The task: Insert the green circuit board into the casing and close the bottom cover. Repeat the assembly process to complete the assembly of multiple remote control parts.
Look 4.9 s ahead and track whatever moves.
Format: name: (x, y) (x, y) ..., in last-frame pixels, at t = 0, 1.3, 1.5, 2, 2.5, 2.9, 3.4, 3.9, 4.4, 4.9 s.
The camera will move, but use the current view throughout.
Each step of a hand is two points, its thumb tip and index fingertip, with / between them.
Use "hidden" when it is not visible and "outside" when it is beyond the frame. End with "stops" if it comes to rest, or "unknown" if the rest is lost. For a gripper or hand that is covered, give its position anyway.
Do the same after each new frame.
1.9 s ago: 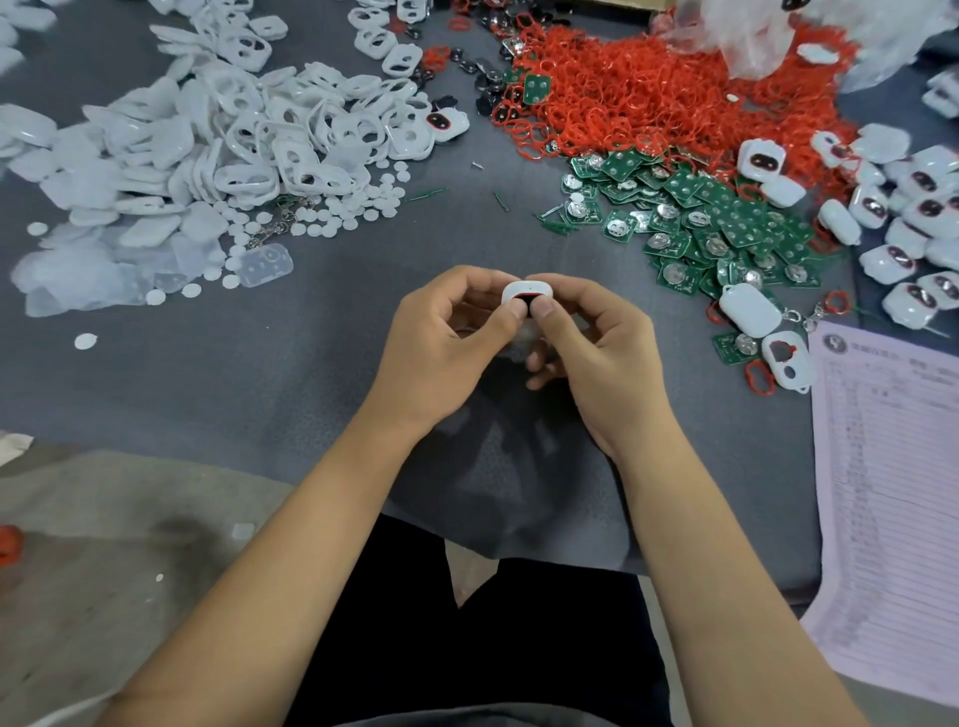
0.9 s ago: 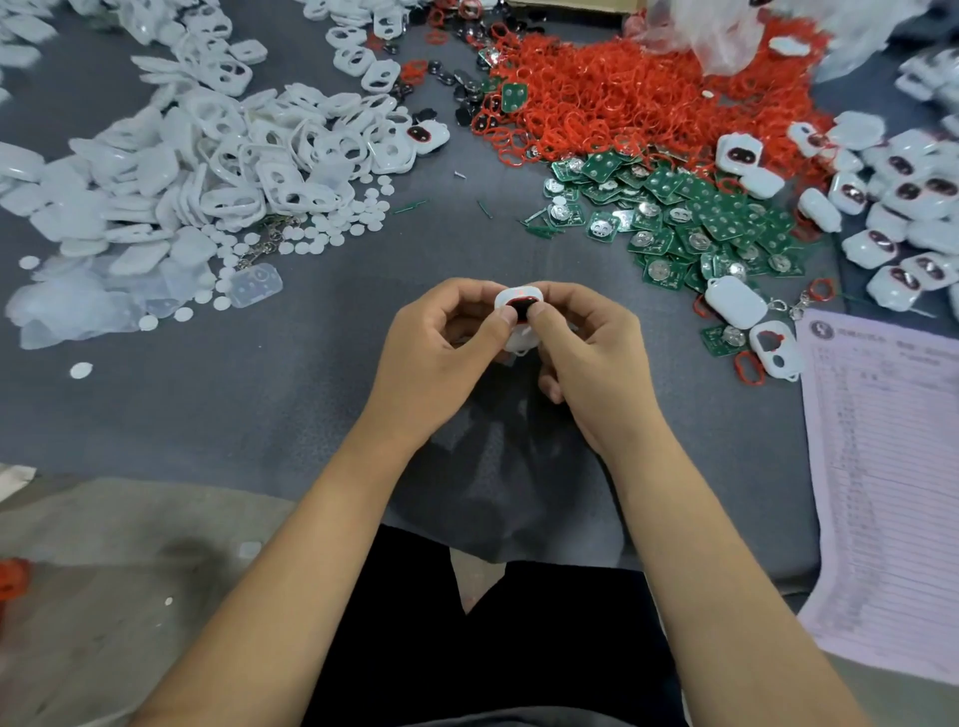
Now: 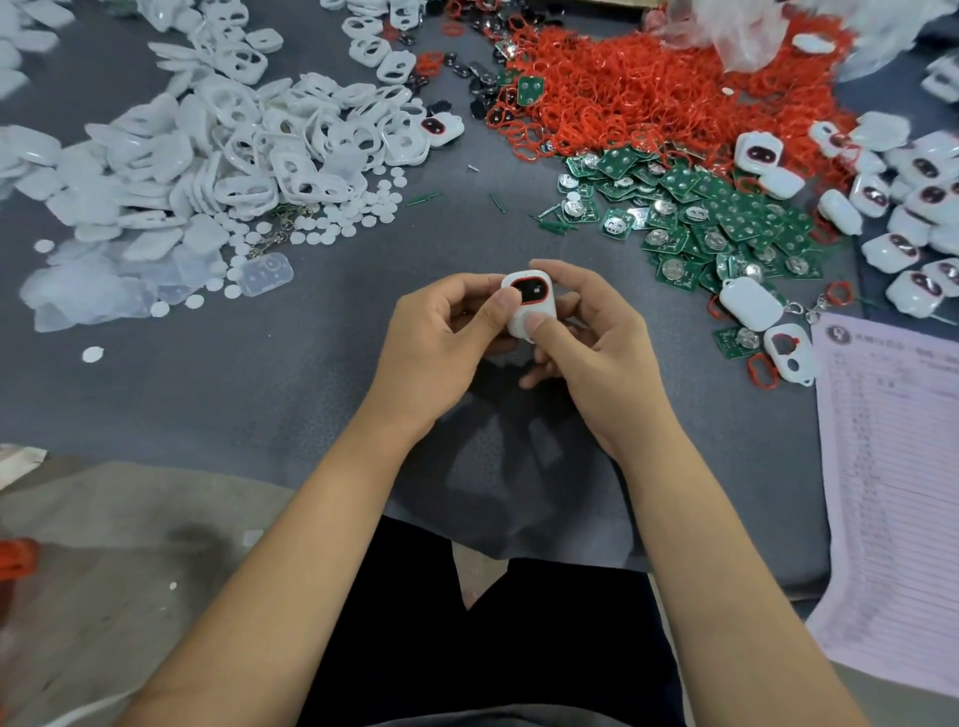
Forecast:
white remote with black and red face: (529, 303) (811, 344) (898, 370) hidden hidden hidden hidden hidden hidden hidden
white front casing with holes: hidden hidden hidden hidden hidden hidden hidden (346, 201) (377, 256) (389, 256)
clear plastic insert: (265, 274) (265, 274) (265, 274) (265, 274) (265, 274) (270, 275) (275, 276) (281, 277) (328, 295) (315, 300)
metal keychain clasp: hidden hidden hidden hidden hidden hidden hidden (266, 252) (321, 273) (336, 294)
left hand: (507, 295)/(513, 285) (788, 339)/(785, 333) (875, 346)/(879, 375) (922, 293)/(935, 291) (497, 262)/(515, 257) (329, 249)/(325, 223) (308, 271)/(299, 238) (291, 300)/(280, 280) (338, 311)/(321, 280) (344, 300)/(319, 298)
right hand: (532, 319)/(532, 273) (832, 335)/(832, 334) (923, 364)/(908, 365) outside (515, 267)/(508, 236) (394, 189)/(392, 165) (335, 203)/(334, 187) (350, 228)/(350, 224) (400, 283)/(395, 269) (402, 263)/(395, 245)

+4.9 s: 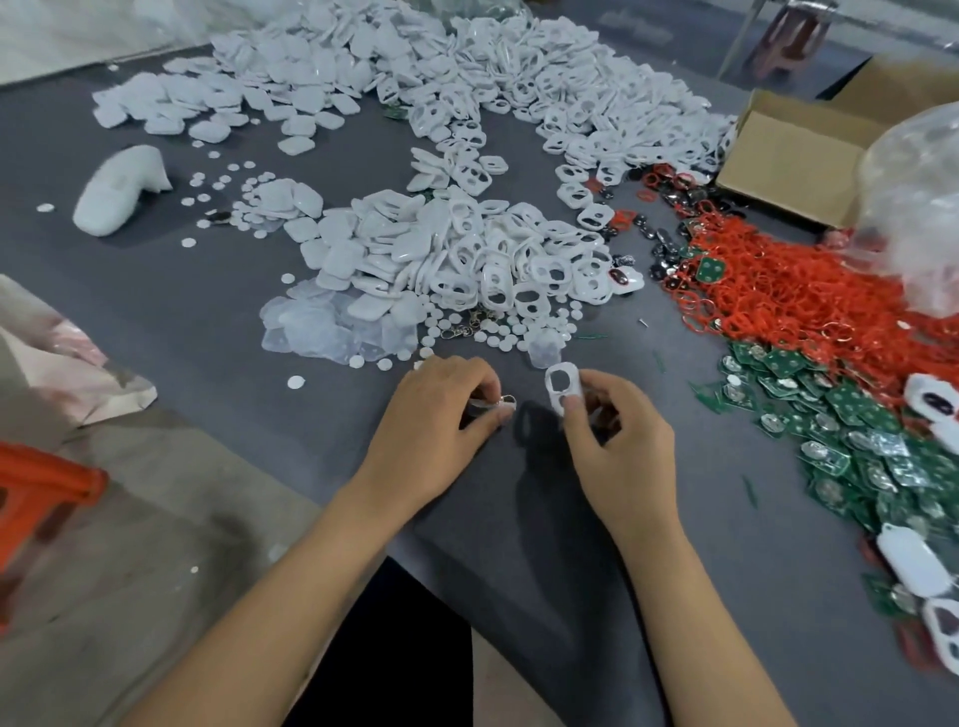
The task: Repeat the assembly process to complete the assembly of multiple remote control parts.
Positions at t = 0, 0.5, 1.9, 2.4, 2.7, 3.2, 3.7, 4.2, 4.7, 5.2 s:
white front casing with holes: (563, 387) (498, 384) (429, 345) (448, 330) (542, 348) (766, 551) (800, 612) (795, 625) (774, 624) (792, 628)
white bottom cover: hidden hidden hidden (390, 304) (469, 348) (690, 586) (711, 601) stops
clear plastic insert: (487, 402) (427, 359) hidden hidden hidden (695, 590) (711, 586) (721, 607) (706, 595) (736, 613)
left hand: (510, 409)/(492, 401) (435, 353)/(443, 351) (400, 327)/(404, 332) (366, 299)/(370, 296) (472, 332)/(462, 312) (698, 552)/(694, 541) (699, 535)/(684, 530) (692, 552)/(676, 532) (671, 603)/(669, 575) (741, 647)/(741, 571)
right hand: (572, 396)/(572, 380) (513, 398)/(510, 380) (437, 355)/(443, 332) (454, 341)/(457, 328) (530, 367)/(539, 365) (755, 573)/(769, 573) (771, 618)/(775, 613) (808, 657)/(808, 632) (758, 627)/(760, 617) (898, 636)/(901, 610)

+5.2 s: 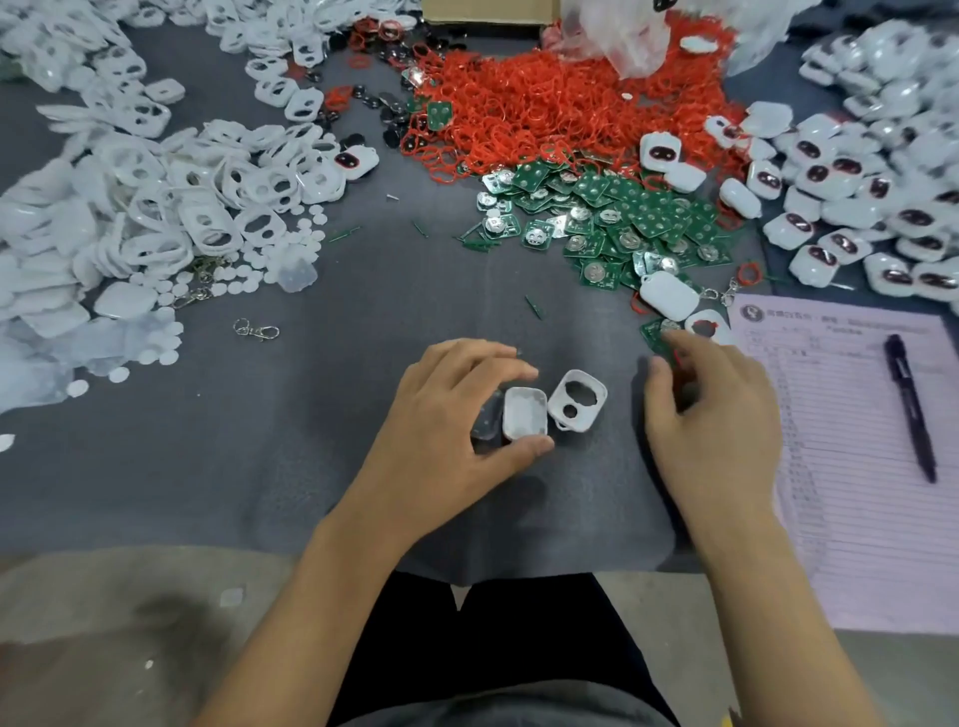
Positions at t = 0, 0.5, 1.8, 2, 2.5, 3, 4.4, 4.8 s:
white front casing with holes: (577, 400) (583, 400) (550, 390) (548, 394) (521, 402) stops
white bottom cover: (524, 414) (527, 414) (509, 405) (505, 404) (480, 408) stops
clear plastic insert: (487, 417) hidden hidden hidden hidden hidden (442, 410) (442, 410)
green circuit board: (658, 336) (634, 352) (605, 390) (599, 390) (562, 372) (576, 378) hidden hidden
red oval ring: hidden hidden (645, 378) (614, 388) (576, 369) (589, 383) hidden hidden
left hand: (545, 439)/(528, 377) (586, 433)/(579, 364) (582, 432)/(543, 361) (572, 430)/(542, 362) (524, 439)/(502, 361) (524, 439)/(496, 355) (245, 296)/(242, 282) (237, 269)/(242, 274)
right hand: (662, 360)/(663, 338) (635, 363)/(642, 351) (617, 380)/(637, 358) (589, 402)/(606, 369) (556, 383)/(556, 363) (583, 402)/(578, 376) (394, 300)/(394, 307) (321, 268)/(324, 274)

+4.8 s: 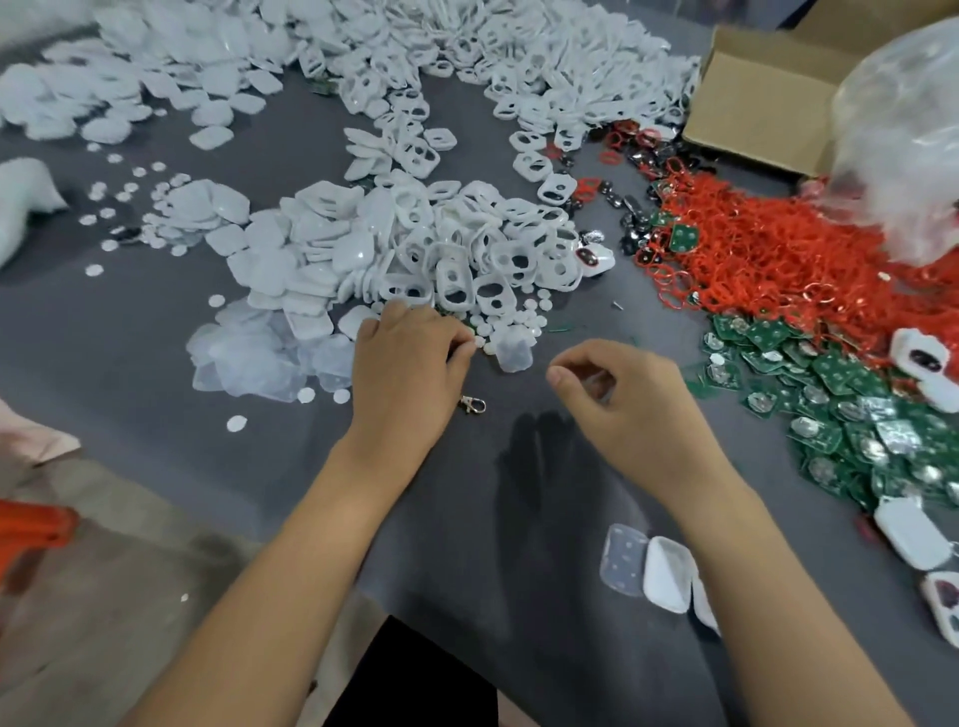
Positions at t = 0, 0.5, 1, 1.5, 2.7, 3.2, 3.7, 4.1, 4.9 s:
black oval lens: hidden hidden hidden hidden (744, 523) (734, 520) (738, 524) (724, 487) (775, 504)
white remote with black and red face: (593, 258) (593, 258) (579, 240) (593, 213) stops
left hand: (470, 337)/(468, 339) (611, 265)/(603, 267) (580, 265)/(574, 265) (567, 246)/(560, 249) (696, 495)/(699, 489) (690, 493)/(702, 481) (706, 510)/(712, 481) (701, 472)/(705, 478) (720, 523)/(706, 509)
right hand: (557, 373)/(554, 377) (645, 295)/(640, 295) (598, 251)/(602, 248) (595, 261)/(603, 256) (726, 509)/(739, 509) (729, 511)/(728, 497) (741, 505)/(757, 470) (747, 494)/(738, 474) (778, 491)/(778, 501)

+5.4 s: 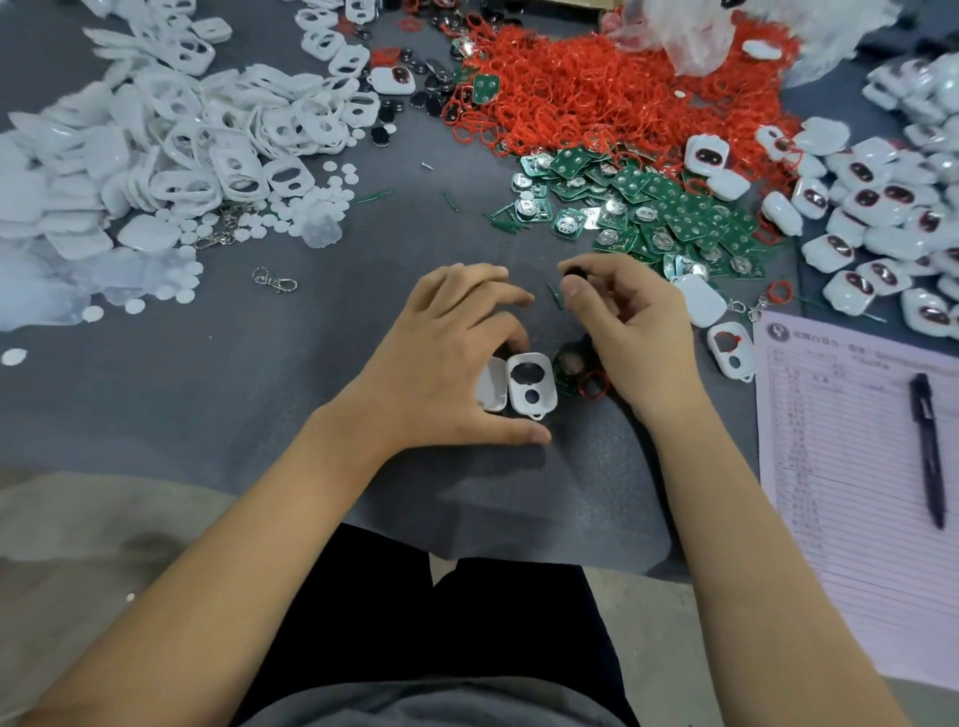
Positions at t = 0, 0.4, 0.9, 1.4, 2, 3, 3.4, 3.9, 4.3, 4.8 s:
white front casing with holes: (530, 385) (482, 272) (474, 280) (480, 284) (491, 299) (459, 282) (487, 292) (472, 289) stops
red oval ring: (593, 385) (593, 385) hidden hidden hidden (517, 279) (522, 275) (520, 272) (507, 277) (484, 291)
black oval lens: (553, 281) (554, 275) (472, 270) (490, 267) (527, 394) (527, 394) (527, 394) (527, 394) hidden hidden
left hand: (550, 436)/(514, 354) (492, 298)/(473, 258) (465, 294)/(471, 264) (466, 284)/(476, 265) (485, 303)/(484, 263) (440, 274)/(473, 278) (469, 288)/(493, 296) (459, 286)/(475, 279) (460, 288)/(476, 282) (452, 282)/(481, 295)
right hand: (571, 282)/(563, 270) (561, 279)/(545, 245) (496, 274)/(491, 263) (519, 265)/(519, 269) (564, 374)/(576, 394) (496, 286)/(525, 290) (509, 296)/(523, 289) (514, 286)/(519, 288) (502, 298)/(524, 284) (499, 310)/(499, 282)

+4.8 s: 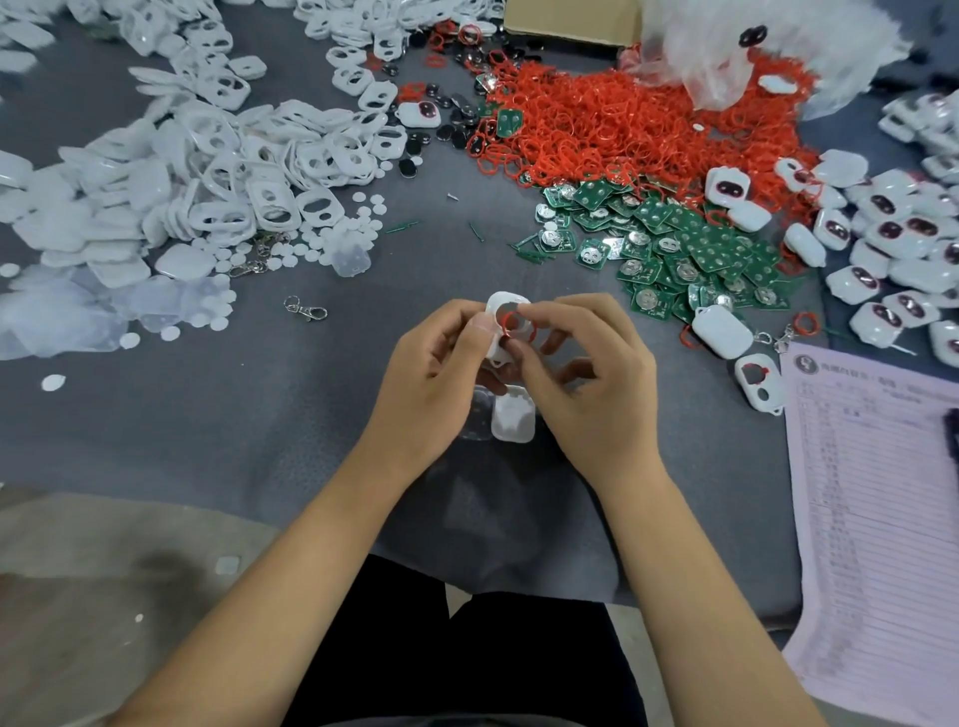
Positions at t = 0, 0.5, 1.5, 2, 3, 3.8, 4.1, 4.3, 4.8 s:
white front casing with holes: (506, 325) (513, 329) (507, 330) (516, 340) (517, 347) (529, 350) (526, 342) (519, 334) (512, 332)
red oval ring: (514, 322) (522, 322) (510, 318) (518, 328) (520, 334) (531, 340) (528, 330) (523, 323) (516, 321)
left hand: (483, 314)/(512, 326) (491, 316)/(515, 332) (494, 316)/(519, 326) (500, 318)/(524, 336) (509, 337)/(511, 370) (504, 327)/(537, 348) (501, 329)/(520, 347) (518, 334)/(527, 340) (507, 333)/(509, 307)
right hand: (528, 341)/(529, 314) (536, 342)/(534, 308) (547, 325)/(543, 288) (539, 334)/(517, 318) (539, 334)/(527, 356) (541, 332)/(546, 354) (540, 327)/(540, 343) (564, 314)/(551, 326) (589, 412)/(589, 404)

